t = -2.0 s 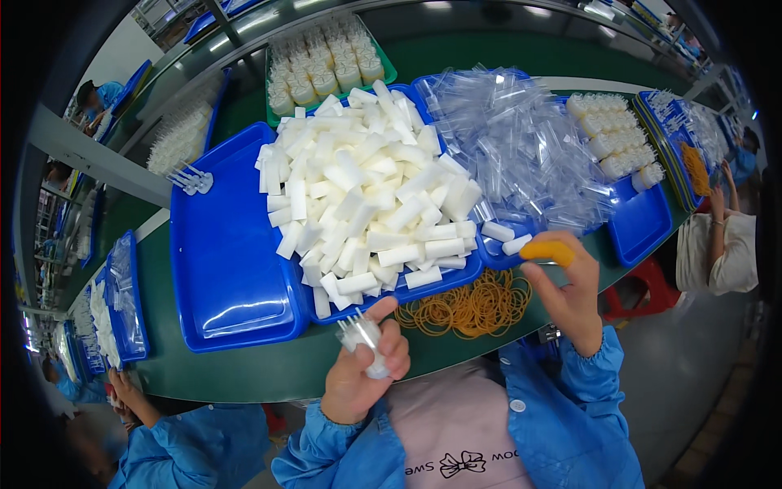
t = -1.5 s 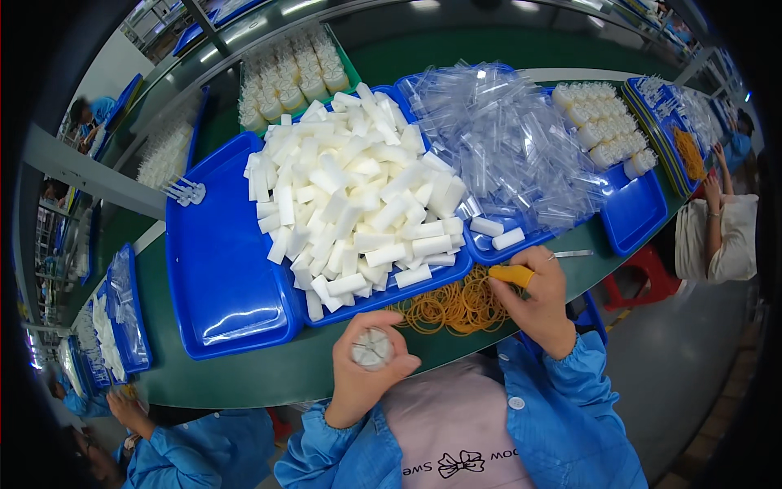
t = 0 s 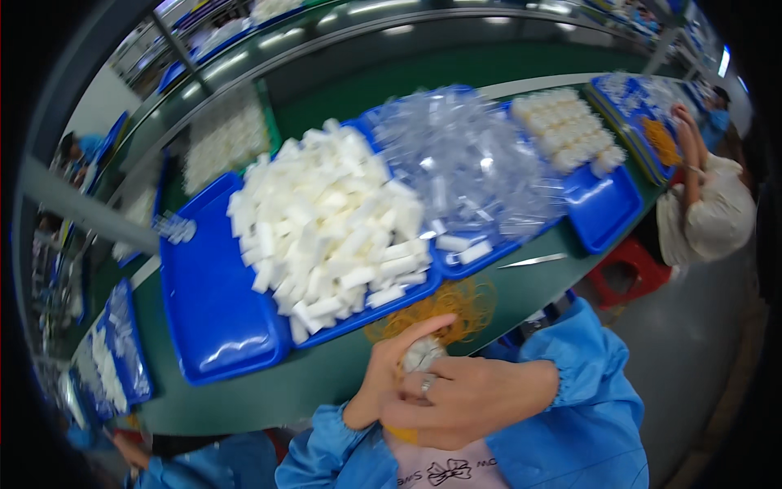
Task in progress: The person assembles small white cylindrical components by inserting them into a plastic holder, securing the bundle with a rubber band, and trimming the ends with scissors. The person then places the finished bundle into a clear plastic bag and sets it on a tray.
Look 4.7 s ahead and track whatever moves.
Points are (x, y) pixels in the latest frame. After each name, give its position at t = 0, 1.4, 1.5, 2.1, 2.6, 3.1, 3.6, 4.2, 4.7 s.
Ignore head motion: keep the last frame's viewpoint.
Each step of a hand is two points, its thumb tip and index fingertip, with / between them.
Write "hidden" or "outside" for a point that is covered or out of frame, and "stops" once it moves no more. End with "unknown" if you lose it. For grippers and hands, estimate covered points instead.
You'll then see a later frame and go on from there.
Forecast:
white cylinder bundle in holder: (422, 357) (363, 362) (366, 361) (381, 365) (376, 356) (396, 353) stops
yellow rubber band: hidden (406, 351) (404, 351) (384, 377) (377, 360) (382, 358) (398, 359) stops
metal tweezers: (534, 260) (534, 260) (534, 260) (534, 260) (537, 279) (556, 269) (455, 298) (466, 290) (453, 291)
left hand: (446, 368)/(442, 316) (350, 382)/(370, 310) (342, 382)/(367, 309) (366, 350)/(404, 321) (340, 339)/(397, 320) (410, 369)/(408, 325) (431, 372)/(406, 317) (428, 367)/(410, 319) (425, 369)/(412, 325)
right hand: (425, 413)/(420, 406) (447, 341)/(418, 288) (435, 347)/(407, 293) (490, 318)/(485, 285) (541, 295)/(544, 280) (537, 273)/(529, 272) (438, 319)/(425, 318) (454, 306)/(441, 304) (432, 322)/(426, 321)

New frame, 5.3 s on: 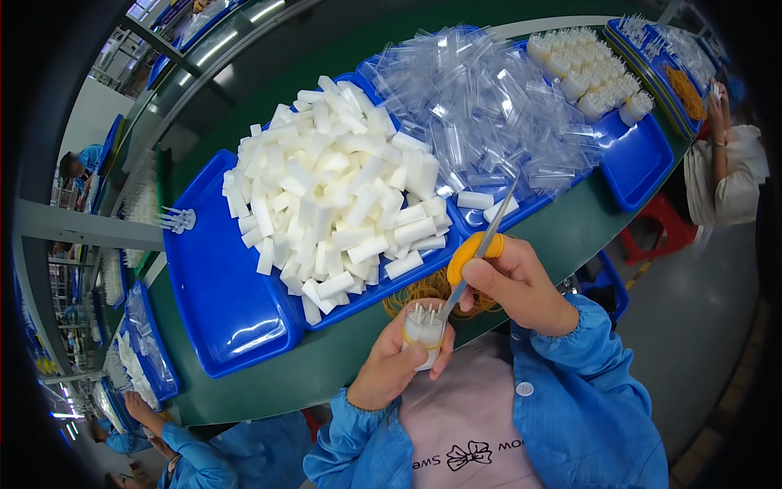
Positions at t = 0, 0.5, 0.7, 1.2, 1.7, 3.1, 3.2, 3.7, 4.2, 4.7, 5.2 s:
white cylinder bundle in holder: (423, 336) (420, 337) (424, 335) (426, 335) (434, 336) (447, 317) (452, 317) (471, 321) (472, 325) (470, 322) (474, 316)
yellow rubber band: (422, 344) (421, 343) (425, 344) (427, 339) (434, 333) (447, 309) (451, 309) (470, 315) (473, 323) (472, 316) (472, 307)
metal tweezers: (483, 247) (478, 257) (484, 248) (464, 269) (559, 239) (566, 228) stops
left hand: (422, 347)/(444, 304) (403, 338)/(448, 315) (402, 331)/(444, 306) (406, 330)/(442, 310) (398, 308)/(452, 300) (421, 304)/(464, 286) (428, 304)/(466, 285) (452, 317)/(480, 287) (458, 322)/(475, 287) (453, 318)/(476, 283) (463, 318)/(482, 285)
right hand: (469, 268)/(454, 275) (452, 291)/(438, 288) (468, 268)/(453, 275) (446, 305)/(441, 301) (541, 252)/(525, 254) (491, 365)/(492, 285) (472, 361)/(478, 277) (470, 356)/(473, 284) (476, 361)/(476, 286) stops

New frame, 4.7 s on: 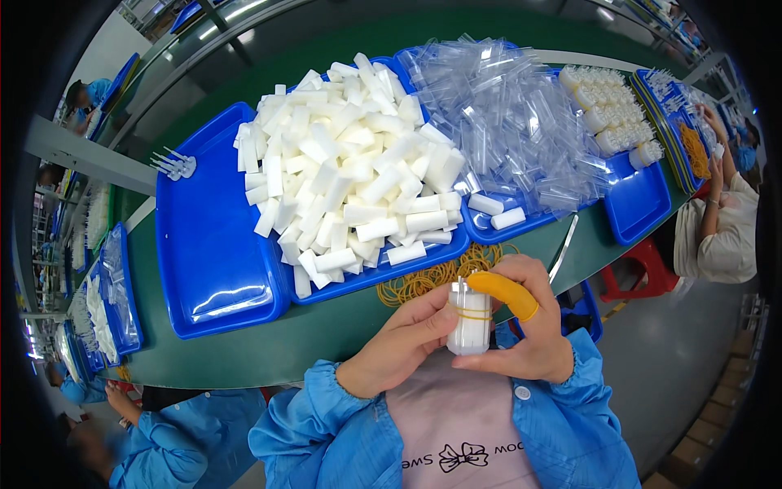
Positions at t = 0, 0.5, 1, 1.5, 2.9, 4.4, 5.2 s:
white cylinder bundle in holder: (469, 319) (473, 313) (474, 310) (468, 308) (488, 337) (586, 101) (584, 101)
yellow rubber band: (472, 313) (473, 305) (473, 301) (468, 304) (468, 339) hidden hidden
left hand: (457, 311)/(475, 283) (466, 313)/(481, 285) (462, 309)/(479, 285) (464, 309)/(478, 280) (474, 356)/(484, 301) (190, 190)/(187, 173) (171, 178)/(168, 175)
right hand: (459, 359)/(477, 282) (462, 359)/(480, 279) (464, 354)/(480, 281) (462, 350)/(478, 277) (487, 381)/(473, 314) (594, 118)/(596, 112) (592, 154)/(590, 154)

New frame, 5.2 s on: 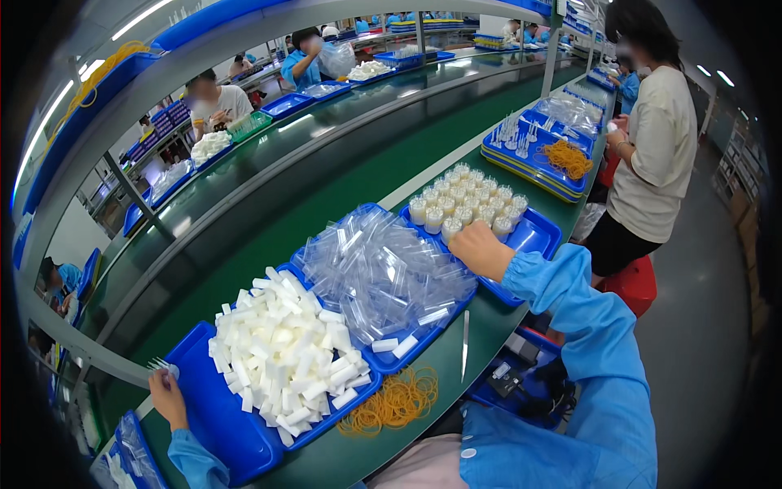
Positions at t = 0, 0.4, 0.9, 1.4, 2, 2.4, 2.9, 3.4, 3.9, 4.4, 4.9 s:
white cylinder bundle in holder: (477, 244) (477, 244) (477, 244) (477, 244) (464, 240) stops
white pronged plastic holder: (167, 369) (168, 376) (205, 407) (253, 432) (251, 432) (268, 434) (279, 442) (377, 438) (379, 440) (364, 429) (359, 433)
white foam cylinder: (404, 346) (404, 346) (404, 346) (404, 346) (404, 346) (404, 346) (399, 363) (391, 385) (391, 418) (371, 427) (368, 433)
white foam cylinder: (385, 345) (385, 345) (385, 345) (385, 345) (385, 345) (385, 345) (385, 345) (385, 345) (385, 345) (383, 347) (388, 361)
clear plastic sleeve: hidden hidden (453, 338) (429, 359) (440, 361) (440, 361) hidden hidden hidden hidden hidden
left hand: (169, 377)/(166, 375) (172, 380)/(168, 376) (195, 427)/(194, 418) (240, 461)/(231, 445) (238, 462)/(235, 439) (251, 462)/(252, 441) (285, 464)/(280, 457) (378, 463)/(371, 450) (386, 463)/(373, 448) (372, 452)/(356, 437) (366, 459)/(351, 446)
right hand: (466, 251)/(465, 251) (465, 244)/(463, 242) (460, 362)/(482, 350) (423, 367)/(434, 337) (477, 258)/(479, 237) (426, 344)/(415, 335) (409, 362)/(392, 355) (396, 375)/(382, 366) (397, 399)/(394, 397) (391, 351)/(393, 342) (388, 363)/(370, 340)

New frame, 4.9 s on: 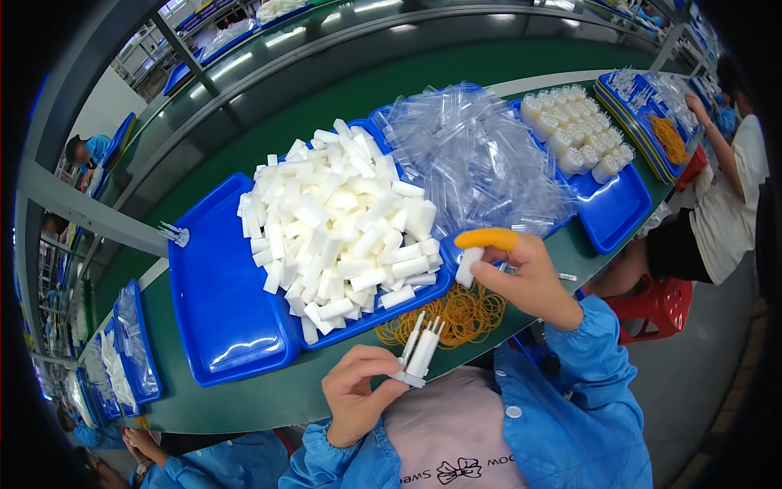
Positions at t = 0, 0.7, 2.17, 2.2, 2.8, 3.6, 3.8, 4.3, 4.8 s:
white pronged plastic holder: (418, 353) (440, 356) (410, 352) (411, 352) (423, 362) (414, 339) (404, 336) (405, 336) (414, 342)
white foam cylinder: (423, 352) (449, 357) (417, 354) (418, 354) (432, 365) hidden hidden hidden hidden
white foam cylinder: (469, 265) (453, 313) hidden hidden hidden hidden hidden hidden hidden
white foam cylinder: hidden hidden (439, 287) (441, 290) (446, 310) (413, 334) (404, 330) (405, 331) hidden
left hand: (407, 384)/(396, 364) (430, 388)/(428, 375) (395, 380)/(389, 366) (396, 381)/(391, 368) (412, 388)/(415, 385) (402, 364)/(396, 345) (392, 359)/(389, 343) (391, 360)/(390, 345) (399, 370)/(404, 360)
right hand: (474, 269)/(461, 234) (470, 294)/(448, 275) (454, 282)/(438, 271) (457, 282)/(439, 273) (448, 289)/(440, 292) (433, 240)/(439, 211) (434, 226)/(430, 205) (459, 226)/(440, 218) (454, 251)/(442, 254)

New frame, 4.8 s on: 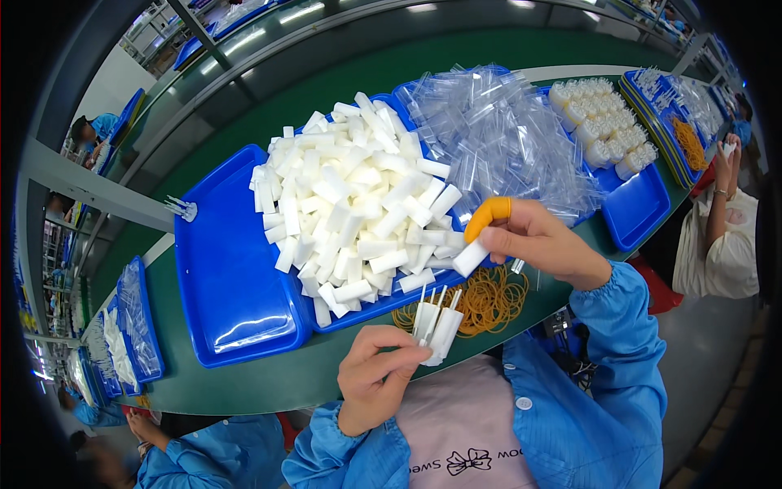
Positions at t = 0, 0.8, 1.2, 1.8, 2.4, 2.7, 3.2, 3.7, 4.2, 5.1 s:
white pronged plastic holder: (435, 330) (443, 331) (443, 332) (435, 345) (431, 331) (442, 337) (441, 341) (439, 315) stops
white foam cylinder: (470, 257) (464, 297) (468, 301) (440, 342) hidden hidden hidden hidden hidden hidden
white foam cylinder: hidden hidden hidden hidden (460, 259) (460, 280) (445, 343) (441, 315) (442, 312) hidden
left hand: (417, 358)/(424, 349) (424, 365)/(442, 355) (424, 375)/(451, 364) (418, 361)/(410, 343) (411, 356)/(416, 349) (418, 372)/(435, 362) (426, 368)/(415, 356) (430, 352)/(408, 300) (441, 353)/(417, 298) (434, 346)/(424, 284)
right hand: (484, 237)/(470, 239) (466, 272)/(457, 268) (469, 282)/(462, 274) (452, 328)/(445, 307) (473, 257)/(463, 247) (464, 261)/(454, 254) (449, 338)/(452, 321) (452, 299)/(453, 293) (451, 298)/(449, 287) (445, 348)/(444, 298)

